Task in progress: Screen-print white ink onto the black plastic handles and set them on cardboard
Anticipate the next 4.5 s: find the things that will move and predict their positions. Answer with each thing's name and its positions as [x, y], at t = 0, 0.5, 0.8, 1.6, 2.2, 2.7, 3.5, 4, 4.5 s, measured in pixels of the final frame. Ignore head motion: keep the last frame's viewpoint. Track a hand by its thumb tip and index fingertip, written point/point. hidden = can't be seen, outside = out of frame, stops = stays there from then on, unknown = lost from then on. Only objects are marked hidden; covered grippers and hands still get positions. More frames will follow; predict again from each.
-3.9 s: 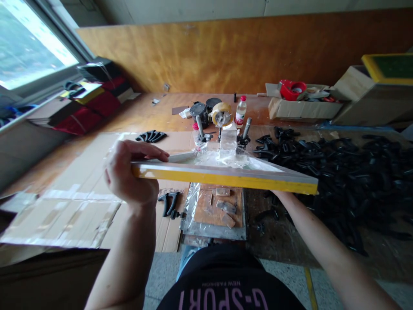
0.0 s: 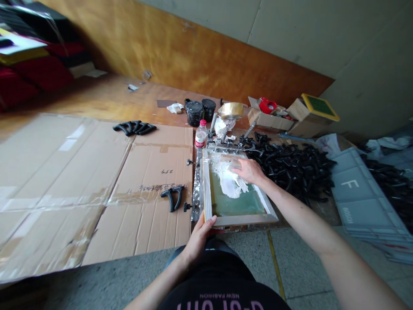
yellow-edged screen printing frame: [235, 188] [237, 188] [234, 189] [235, 189] [268, 177] [268, 150] [268, 150] [260, 176] [231, 188]
ink-covered squeegee: [234, 167] [237, 183] [235, 175] [231, 188] [238, 149] [238, 149] [238, 149] [238, 149] [232, 177]
black plastic handle: hidden hidden hidden hidden hidden [217, 193] [201, 197] [184, 201] [184, 201]
left hand: [214, 216]/[215, 204] [212, 214]/[212, 204] [210, 215]/[207, 216] [210, 214]/[206, 218] [202, 188]/[213, 181] [233, 197]/[235, 199] unknown
right hand: [233, 171]/[237, 167] [241, 192]/[242, 192] [235, 176]/[236, 175] [235, 190]/[231, 192] [263, 151]/[258, 153] [229, 193]/[229, 195] [243, 188]/[237, 185] [247, 181]/[243, 179] [231, 180]/[229, 180]

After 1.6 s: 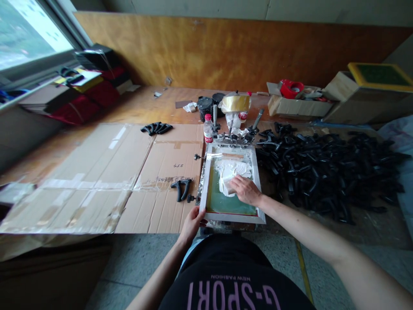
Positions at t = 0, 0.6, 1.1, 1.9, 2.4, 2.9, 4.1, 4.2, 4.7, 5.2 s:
yellow-edged screen printing frame: [232, 184] [243, 168] [252, 137] [252, 137] [244, 168] [233, 183] [252, 136] stops
ink-covered squeegee: [230, 183] [236, 141] [236, 141] [236, 141] [236, 141] [230, 171] [238, 123] stops
black plastic handle: hidden hidden [221, 188] [198, 189] [176, 189] stops
black plastic handle: hidden hidden hidden [241, 184] hidden hidden [236, 180] [232, 178] [176, 192] [172, 191]
black plastic handle: hidden hidden hidden hidden hidden hidden hidden hidden [277, 179] [242, 181]
left hand: [206, 208]/[206, 211] [176, 178]/[196, 173] [225, 191]/[232, 195] unknown
right hand: [236, 186]/[232, 187] [271, 142]/[268, 144] [229, 188]/[230, 190] [246, 184]/[240, 180] [253, 177]/[250, 175] [234, 175]/[231, 175] [237, 185]/[240, 184] [229, 188]/[231, 189] [279, 184]/[282, 178] [250, 181]/[244, 178]

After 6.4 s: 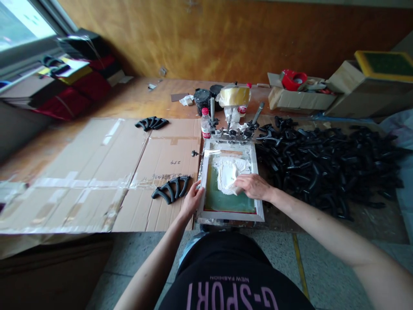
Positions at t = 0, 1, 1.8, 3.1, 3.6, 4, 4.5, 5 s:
yellow-edged screen printing frame: [231, 180] [257, 132] [257, 132] [244, 164] [237, 178] [231, 179] [231, 180] [237, 176]
ink-covered squeegee: [232, 180] hidden hidden [233, 138] [233, 138] [229, 161] [227, 181] [237, 136]
black plastic handle: hidden [232, 180] [155, 201] stops
black plastic handle: hidden hidden [273, 171] [226, 185] hidden hidden hidden hidden
left hand: [203, 188]/[202, 182] [187, 137]/[200, 134] [161, 197]/[165, 207] [185, 152]/[198, 154] [194, 172]/[201, 174] [204, 186]/[202, 179] [204, 186]/[202, 180] [189, 165]/[202, 168]
right hand: [240, 184]/[237, 187] [243, 175]/[247, 176] [273, 177]/[273, 167] [227, 191]/[224, 180] [269, 161]/[266, 158] [231, 166]/[231, 163] [238, 183]/[231, 184] [261, 131]/[262, 125]

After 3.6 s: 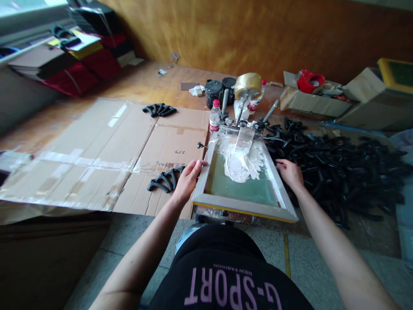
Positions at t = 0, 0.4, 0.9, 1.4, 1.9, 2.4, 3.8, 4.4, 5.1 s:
yellow-edged screen printing frame: [241, 174] [233, 175] [233, 176] [241, 173] [263, 130] stops
ink-covered squeegee: [244, 142] [237, 156] [232, 176] [247, 132] stops
black plastic handle: [177, 173] [177, 173] [177, 173] [177, 173] [177, 173] [177, 173] [166, 141] [165, 124] [165, 124]
black plastic handle: [172, 177] [172, 177] [172, 177] [172, 177] [172, 177] [172, 177] [158, 138] [159, 124] [159, 124]
black plastic handle: [166, 181] [166, 181] [166, 181] [166, 181] [166, 181] [166, 181] [152, 136] [153, 123] [153, 123]
black plastic handle: [158, 185] [158, 185] [158, 185] [158, 185] [158, 185] [158, 185] [145, 136] [148, 122] [148, 122]
black plastic handle: hidden hidden hidden hidden [234, 172] hidden [138, 140] [141, 124] [141, 124]
left hand: [202, 163]/[208, 165] [208, 178]/[205, 171] [208, 178]/[206, 172] [198, 155]/[209, 160] [223, 166]/[227, 170] unknown
right hand: [276, 161]/[273, 158] [236, 162]/[237, 158] [241, 179]/[234, 179] [273, 130]/[274, 124] [239, 176]/[242, 177] [181, 184]/[183, 180] [177, 188]/[168, 173] [171, 189]/[170, 181] [278, 171]/[275, 169]

